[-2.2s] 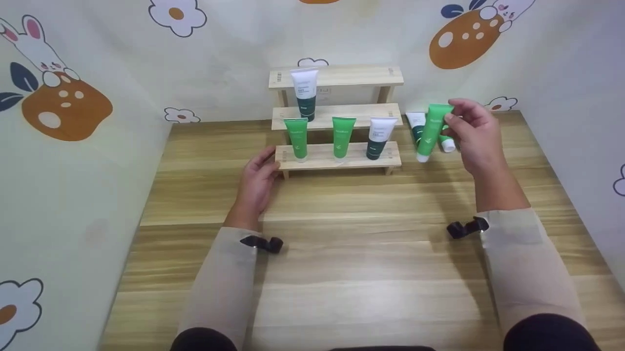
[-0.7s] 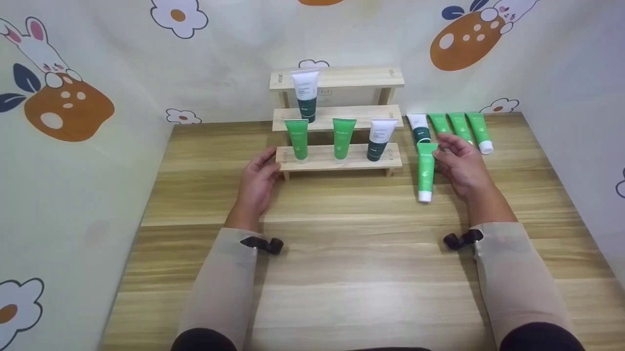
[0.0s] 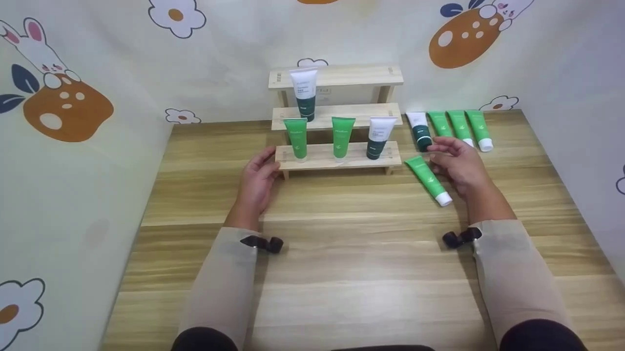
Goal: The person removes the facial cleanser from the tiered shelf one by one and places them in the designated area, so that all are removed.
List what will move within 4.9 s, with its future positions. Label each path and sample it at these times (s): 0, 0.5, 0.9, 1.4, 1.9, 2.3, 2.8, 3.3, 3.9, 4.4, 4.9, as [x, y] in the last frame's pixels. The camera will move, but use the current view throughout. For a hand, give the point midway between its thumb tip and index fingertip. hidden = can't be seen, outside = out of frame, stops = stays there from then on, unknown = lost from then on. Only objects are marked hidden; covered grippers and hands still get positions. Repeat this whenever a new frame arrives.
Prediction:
white and dark green cleanser tube: [305, 96] [305, 96] [305, 96] [305, 96] [305, 96] [305, 96] [305, 96] [304, 95] [320, 94] [355, 92] [398, 91]
right hand: [427, 151] [424, 161] [424, 163] [426, 138] [407, 98] [370, 80] [328, 73] [310, 73] [325, 76] [363, 75] [411, 79]

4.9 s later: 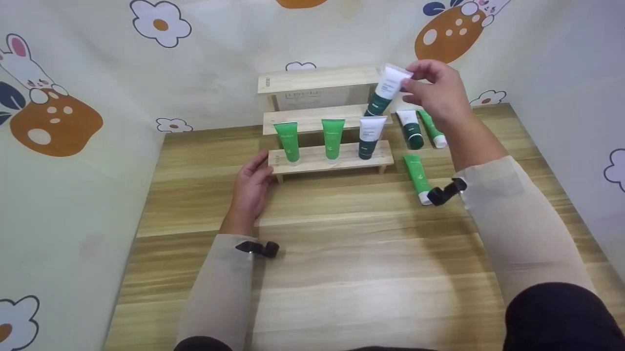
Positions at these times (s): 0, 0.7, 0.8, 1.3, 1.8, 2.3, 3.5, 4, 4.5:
white and dark green cleanser tube: [387, 91] [437, 124] [440, 130] [445, 156] [444, 162] [443, 172] stops
right hand: [398, 78] [446, 102] [450, 108] [453, 133] [451, 141] [444, 147] [440, 150] [435, 137] [394, 130]

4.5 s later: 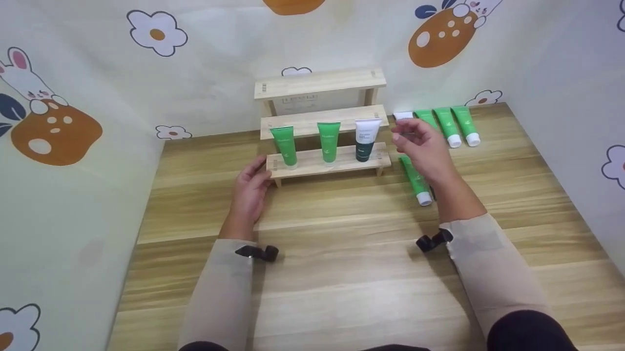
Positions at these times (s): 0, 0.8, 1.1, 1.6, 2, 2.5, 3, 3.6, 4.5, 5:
white and dark green cleanser tube: [365, 140] [366, 141] [369, 141] [385, 140] [412, 139] [443, 140] [461, 147] [464, 161] [461, 169] [459, 172]
right hand: [390, 132] [369, 129] [371, 130] [388, 128] [415, 126] [450, 122] [468, 127] [467, 136] [458, 144] [455, 145]

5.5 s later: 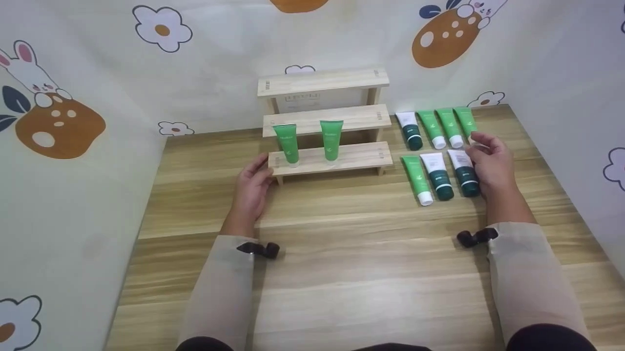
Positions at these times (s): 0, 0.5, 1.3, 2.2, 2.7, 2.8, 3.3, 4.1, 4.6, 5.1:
green cleanser tube: [332, 140] [332, 140] [332, 140] [332, 141] [351, 141] [357, 141] [391, 137] [461, 130] [484, 135] [491, 146]
right hand: [463, 143] [445, 134] [374, 134] [337, 133] [360, 130] [366, 130] [403, 125] [475, 115] [497, 118] [504, 125]

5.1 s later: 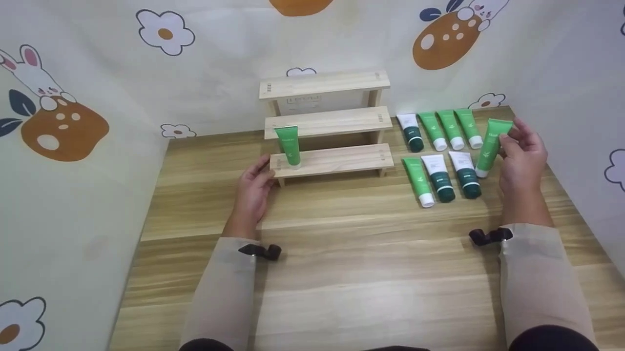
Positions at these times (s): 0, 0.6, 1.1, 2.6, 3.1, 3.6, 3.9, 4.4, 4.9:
green cleanser tube: [492, 147] [492, 161] [489, 170] hidden [488, 174] stops
right hand: [505, 127] [500, 137] [491, 144] [445, 131] [386, 137] [332, 148] [314, 144] [299, 137] [294, 137]

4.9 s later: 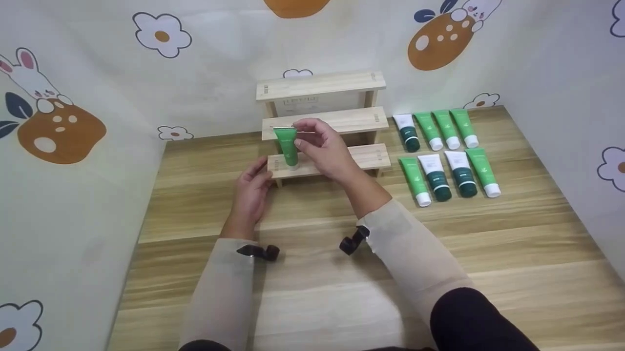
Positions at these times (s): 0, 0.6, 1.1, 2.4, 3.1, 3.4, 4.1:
green cleanser tube: [288, 146] [317, 146] [360, 143] [493, 138] [506, 157] [507, 163] [502, 165]
right hand: [291, 137] [322, 135] [367, 128] [509, 122] [511, 133] [509, 136] [503, 138]

